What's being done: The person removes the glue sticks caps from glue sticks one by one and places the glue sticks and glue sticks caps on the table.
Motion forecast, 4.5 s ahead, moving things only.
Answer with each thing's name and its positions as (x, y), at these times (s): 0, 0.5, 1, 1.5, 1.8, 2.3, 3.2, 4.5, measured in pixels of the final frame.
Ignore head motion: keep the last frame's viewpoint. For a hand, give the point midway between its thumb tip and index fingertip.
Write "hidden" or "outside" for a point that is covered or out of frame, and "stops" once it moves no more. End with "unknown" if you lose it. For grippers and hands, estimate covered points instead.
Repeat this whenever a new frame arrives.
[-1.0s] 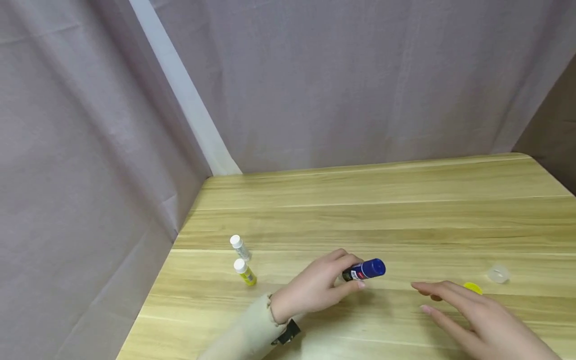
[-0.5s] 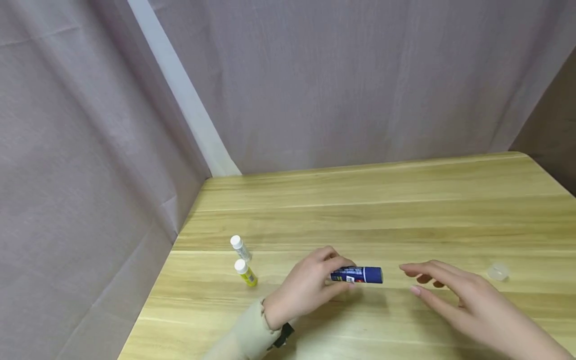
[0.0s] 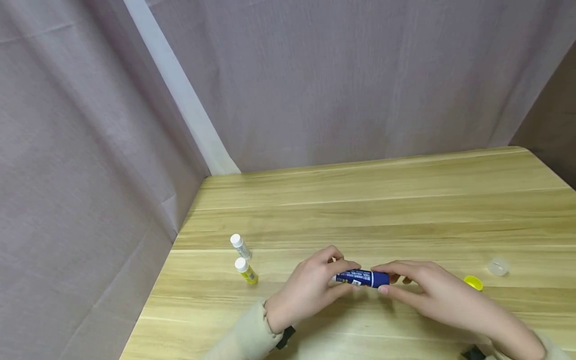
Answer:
dark blue glue stick: (355, 277) (352, 276) (353, 278) (353, 276) (351, 277) (354, 280) (351, 282) (342, 278)
dark blue glue stick cap: (381, 279) (379, 279) (379, 280) (381, 274) (380, 277) (384, 280) (386, 282) (443, 246)
right hand: (384, 277) (382, 279) (384, 280) (380, 273) (379, 278) (381, 279) (383, 285) (447, 249)

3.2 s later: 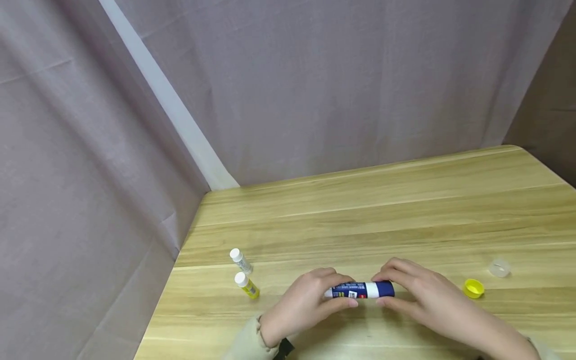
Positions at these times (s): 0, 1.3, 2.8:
dark blue glue stick: (351, 291) (342, 287) (337, 279)
dark blue glue stick cap: (385, 289) (441, 249) (456, 255)
left hand: (365, 293) (356, 292) (350, 281)
right hand: (383, 293) (446, 252) (464, 251)

